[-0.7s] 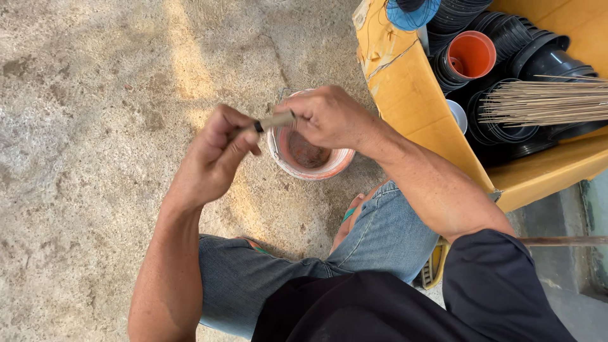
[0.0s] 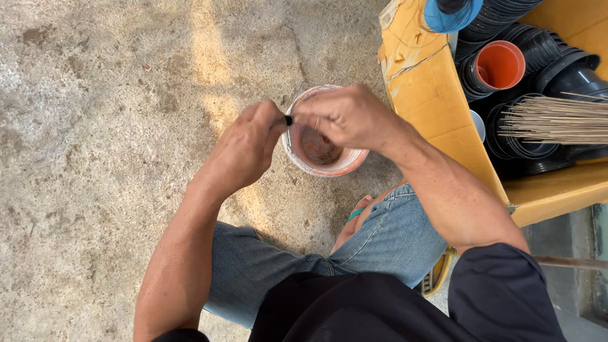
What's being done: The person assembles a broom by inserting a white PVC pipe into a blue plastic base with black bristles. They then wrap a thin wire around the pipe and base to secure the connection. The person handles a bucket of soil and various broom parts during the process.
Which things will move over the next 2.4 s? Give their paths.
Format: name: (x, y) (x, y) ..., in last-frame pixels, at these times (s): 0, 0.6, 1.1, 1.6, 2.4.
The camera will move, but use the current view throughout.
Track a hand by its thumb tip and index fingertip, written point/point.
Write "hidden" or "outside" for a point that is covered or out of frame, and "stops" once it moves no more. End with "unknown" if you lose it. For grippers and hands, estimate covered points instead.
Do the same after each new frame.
short gray-brown rod with black band: (290, 121) (289, 109) (300, 124) (295, 121) (299, 134)
left hand: (285, 128)/(277, 126) (284, 120)/(277, 115) (287, 134)/(282, 130) (283, 132)/(278, 129) (264, 139)/(259, 135)

